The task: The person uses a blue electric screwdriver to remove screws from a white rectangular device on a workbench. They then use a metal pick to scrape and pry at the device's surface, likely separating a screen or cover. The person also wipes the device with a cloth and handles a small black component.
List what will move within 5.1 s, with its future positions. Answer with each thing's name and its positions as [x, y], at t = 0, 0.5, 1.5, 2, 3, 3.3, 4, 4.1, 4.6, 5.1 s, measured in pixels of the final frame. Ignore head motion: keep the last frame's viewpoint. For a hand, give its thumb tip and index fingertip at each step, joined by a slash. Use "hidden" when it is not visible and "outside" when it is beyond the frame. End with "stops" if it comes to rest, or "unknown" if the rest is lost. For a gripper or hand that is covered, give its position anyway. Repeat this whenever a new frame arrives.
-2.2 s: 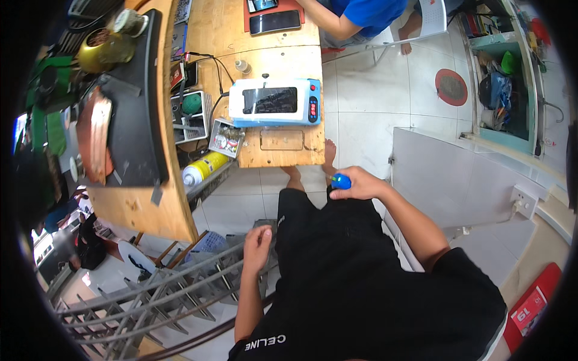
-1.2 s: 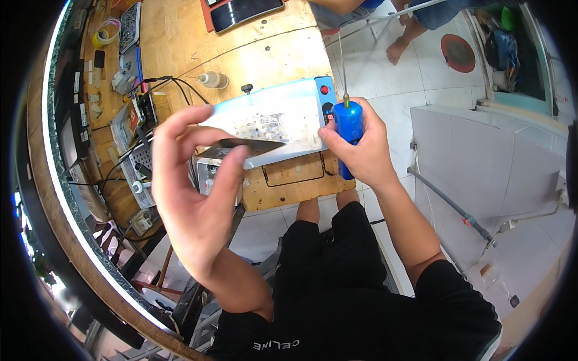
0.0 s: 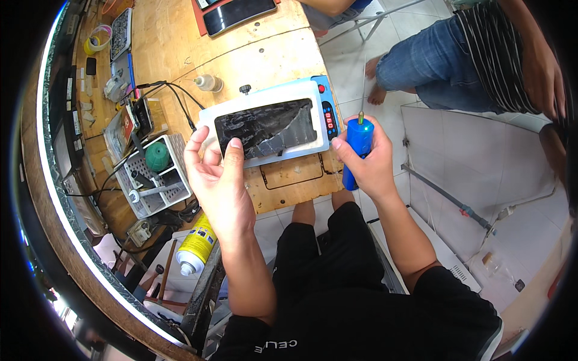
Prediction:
blue electric rotary tool with metal rod: [358, 147] [330, 209] [289, 230] [287, 228] [297, 233] [300, 233] [307, 226] [306, 227] [315, 225] [311, 231]
left hand: [232, 139]/[207, 127] [215, 157]/[214, 141] [233, 151]/[236, 128] [236, 151]/[240, 130] [235, 152]/[238, 131] [228, 164]/[226, 153] [253, 148]/[248, 143] [253, 150]/[248, 144] [252, 149]/[246, 143] [249, 151]/[245, 148]
right hand: [336, 141]/[347, 122] [331, 206]/[327, 159] [287, 225]/[279, 192] [287, 222]/[277, 191] [296, 230]/[287, 196] [299, 238]/[283, 198] [306, 225]/[294, 189] [304, 224]/[292, 189] [315, 221]/[301, 186] [312, 231]/[293, 197]

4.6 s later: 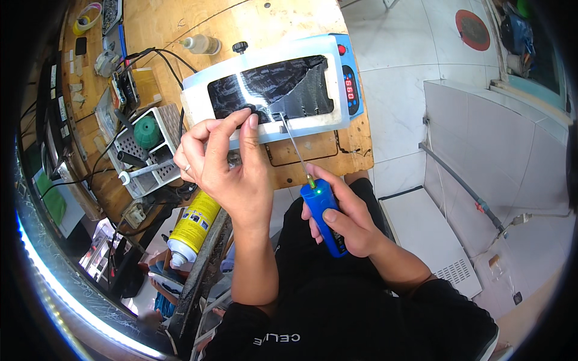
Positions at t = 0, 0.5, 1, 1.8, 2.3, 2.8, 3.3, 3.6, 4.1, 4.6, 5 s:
blue electric rotary tool with metal rod: [324, 216] [319, 223] [319, 241] [321, 211] [321, 215] [327, 216] [323, 223] [326, 229] [344, 207] stops
left hand: [251, 122]/[243, 115] [247, 125]/[242, 121] [168, 144]/[189, 150] [250, 114]/[241, 109] [249, 115]/[239, 110] [246, 115]/[239, 111] [242, 115]/[237, 113] [261, 156]/[264, 163] [271, 114]/[264, 112] stops
right hand: [325, 212]/[311, 167] [320, 225]/[300, 179] [320, 249]/[290, 197] [321, 203]/[304, 161] [323, 209]/[304, 167] [330, 212]/[311, 170] [325, 223]/[302, 181] [332, 236]/[297, 188] [345, 210]/[320, 159] [348, 203]/[321, 157] [351, 207]/[323, 162]

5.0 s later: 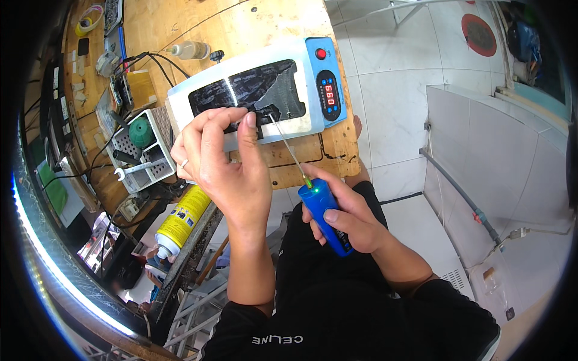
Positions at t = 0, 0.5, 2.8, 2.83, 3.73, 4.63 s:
blue electric rotary tool with metal rod: [324, 215] [325, 216] [354, 214] [354, 214] [379, 211] [418, 144]
left hand: [251, 119]/[244, 116] [247, 118]/[239, 117] [283, 130]/[266, 122] [284, 130]/[266, 122] [277, 158]/[275, 154] [286, 157]/[275, 151]
right hand: [326, 214]/[305, 167] [326, 214]/[305, 170] [355, 214]/[329, 175] [356, 213]/[330, 175] [381, 219]/[348, 177] [413, 138]/[371, 108]

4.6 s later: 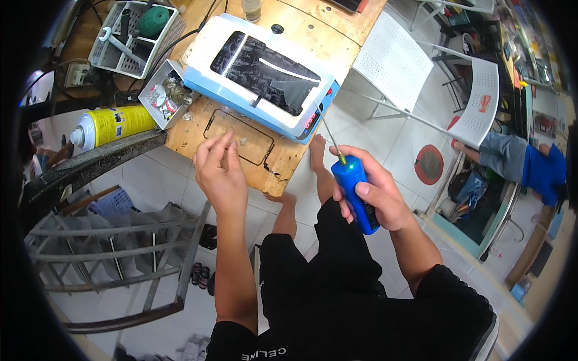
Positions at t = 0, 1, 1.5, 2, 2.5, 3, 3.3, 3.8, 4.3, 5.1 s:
blue electric rotary tool with metal rod: [355, 192] [365, 174] [368, 171] [373, 164] [374, 173] [368, 193] [377, 161] [372, 160] [378, 159] [387, 188]
left hand: [235, 143]/[230, 132] [285, 124]/[270, 93] [280, 126]/[264, 95] [284, 125]/[266, 95] [284, 129]/[269, 100] [254, 165]/[276, 164] [262, 125]/[259, 124] [278, 121]/[273, 114] [277, 123]/[272, 116] [212, 145]/[226, 150]
right hand: [357, 184]/[334, 150] [365, 169]/[331, 153] [368, 165]/[332, 152] [373, 158]/[337, 143] [378, 172]/[337, 153] [374, 196]/[326, 175] [374, 159]/[338, 142] [370, 151]/[334, 139] [376, 149]/[340, 139] [395, 187]/[344, 169]

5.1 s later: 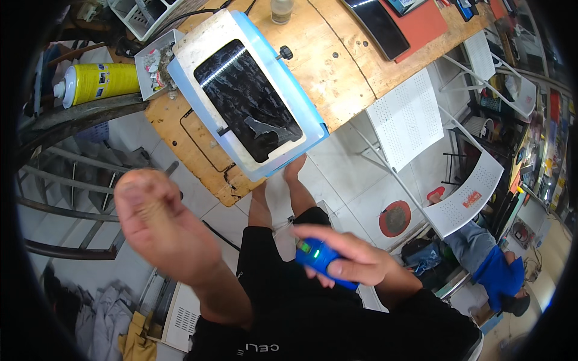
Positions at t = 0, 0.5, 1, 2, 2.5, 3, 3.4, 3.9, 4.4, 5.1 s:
blue electric rotary tool with metal rod: [322, 261] [326, 230] [325, 233] [324, 234] [327, 235] [339, 233] [326, 257] [341, 225] [337, 238] [318, 223]
left hand: [159, 174]/[174, 178] [263, 147]/[256, 142] [263, 147]/[256, 141] [273, 143]/[270, 140] [274, 141]/[273, 138] [267, 153]/[260, 144] [201, 166]/[212, 168] [284, 144]/[280, 142] [279, 172]/[281, 175] [244, 140]/[240, 140]
right hand: [328, 266]/[293, 221] [328, 229]/[306, 189] [326, 232]/[304, 191] [326, 232]/[303, 193] [331, 232]/[307, 194] [344, 234]/[319, 190] [329, 260]/[297, 217] [341, 224]/[320, 184] [339, 245]/[313, 201] [315, 219]/[294, 181]

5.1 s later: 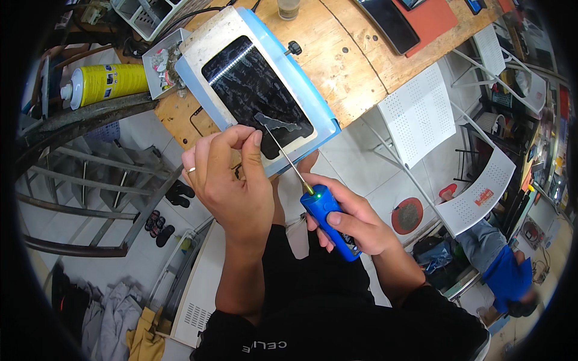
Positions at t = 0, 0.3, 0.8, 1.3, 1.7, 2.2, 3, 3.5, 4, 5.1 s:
blue electric rotary tool with metal rod: [329, 220] [329, 223] [328, 224] [337, 224] [339, 225] [344, 229] [306, 229] [299, 227] [302, 226] [296, 235]
left hand: [254, 137]/[250, 137] [254, 137]/[249, 136] [252, 137]/[247, 136] [251, 137]/[246, 136] [251, 137]/[246, 137] [251, 136]/[246, 137] [228, 110]/[220, 110] [245, 113]/[236, 108] [247, 114]/[239, 108] [248, 116]/[241, 111]
right hand: [326, 216]/[306, 178] [327, 218]/[305, 179] [327, 219]/[304, 181] [337, 218]/[316, 180] [342, 220]/[318, 181] [345, 224]/[322, 184] [303, 228]/[284, 183] [298, 219]/[282, 178] [301, 218]/[286, 176] [295, 231]/[279, 189]

